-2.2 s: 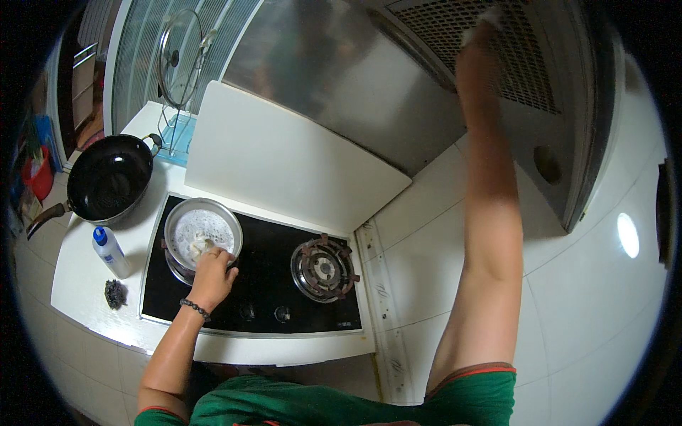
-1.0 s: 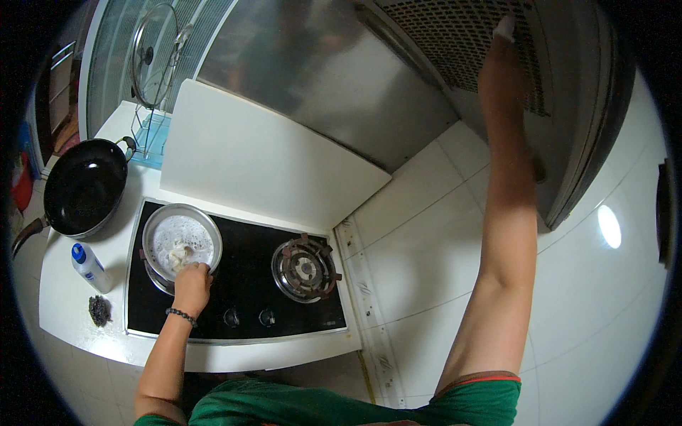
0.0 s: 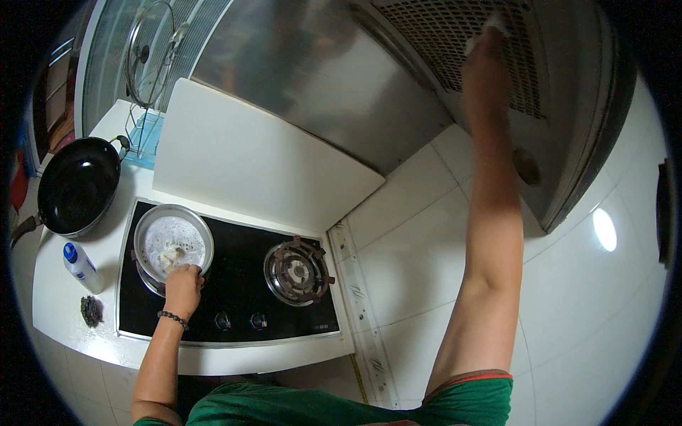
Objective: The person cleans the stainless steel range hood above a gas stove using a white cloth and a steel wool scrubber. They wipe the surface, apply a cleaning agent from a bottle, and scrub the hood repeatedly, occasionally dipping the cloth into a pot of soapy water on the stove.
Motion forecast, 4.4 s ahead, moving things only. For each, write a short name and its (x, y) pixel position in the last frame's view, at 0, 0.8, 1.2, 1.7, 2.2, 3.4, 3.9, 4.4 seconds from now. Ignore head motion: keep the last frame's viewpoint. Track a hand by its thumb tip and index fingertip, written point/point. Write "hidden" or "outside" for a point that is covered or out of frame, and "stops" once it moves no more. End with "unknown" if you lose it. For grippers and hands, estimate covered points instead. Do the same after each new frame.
white cleaning cloth: (491, 27) (488, 20) (441, 15) (415, 25) (423, 18) (435, 15) (395, 27) (385, 31)
right hand: (479, 43)/(487, 32) (469, 37)/(479, 24) (441, 46)/(446, 28) (411, 47)/(417, 31) (412, 37)/(418, 28) (408, 27)/(424, 18) (380, 45)/(388, 30) (377, 46)/(387, 34)

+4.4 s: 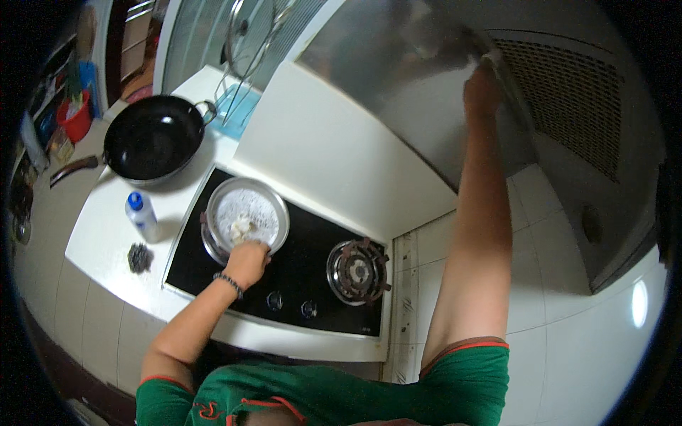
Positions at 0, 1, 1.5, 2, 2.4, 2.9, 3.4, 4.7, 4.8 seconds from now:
white cleaning cloth: (489, 59) (552, 60) (517, 59) (481, 83) (442, 165) (394, 200) (410, 213) (540, 68) (514, 64)
left hand: (267, 259)/(264, 254) (281, 241)/(287, 220) (280, 239)/(286, 219) (286, 241)/(290, 221) (359, 188)/(361, 177) (378, 181)/(377, 178) (370, 212)/(367, 216) (288, 229)/(291, 229) (283, 226)/(287, 226)
right hand: (480, 72)/(490, 62) (525, 64)/(540, 62) (494, 66)/(511, 59) (489, 73)/(487, 65) (474, 158)/(449, 135) (435, 205)/(412, 190) (463, 206)/(457, 189) (545, 58)/(540, 60) (517, 53)/(520, 60)

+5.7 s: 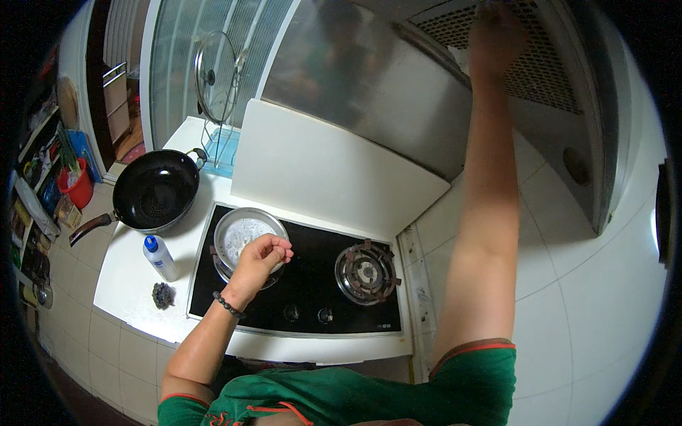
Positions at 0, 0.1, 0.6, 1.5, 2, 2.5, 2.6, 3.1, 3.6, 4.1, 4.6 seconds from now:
white cleaning cloth: (482, 23) (476, 25) (429, 39) (486, 31) (427, 44) (496, 26) (479, 28) (433, 36) (393, 103) (367, 185) (340, 192)
left hand: (284, 249)/(289, 248) (281, 248)/(287, 247) (263, 243)/(268, 241) (285, 250)/(291, 247) (279, 246)/(285, 244) (298, 242)/(303, 241) (299, 240)/(304, 239) (284, 240)/(288, 239) (320, 191)/(323, 178) (363, 180)/(365, 180) (323, 169)/(325, 164)
right hand: (486, 9)/(483, 13) (481, 10)/(478, 17) (431, 27)/(433, 34) (487, 23)/(485, 21) (429, 36)/(433, 38) (488, 18)/(490, 19) (477, 20)/(478, 24) (430, 29)/(432, 30) (428, 80)/(422, 70) (401, 171)/(389, 154) (391, 188)/(379, 179)

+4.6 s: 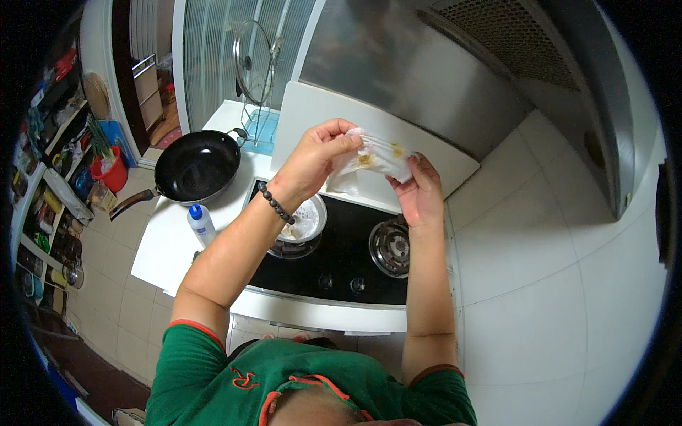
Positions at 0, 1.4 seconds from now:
white cleaning cloth: (373, 159) (412, 171)
left hand: (358, 137)/(360, 134) (393, 164)/(396, 159)
right hand: (418, 157)/(408, 150) (428, 158)/(426, 149)

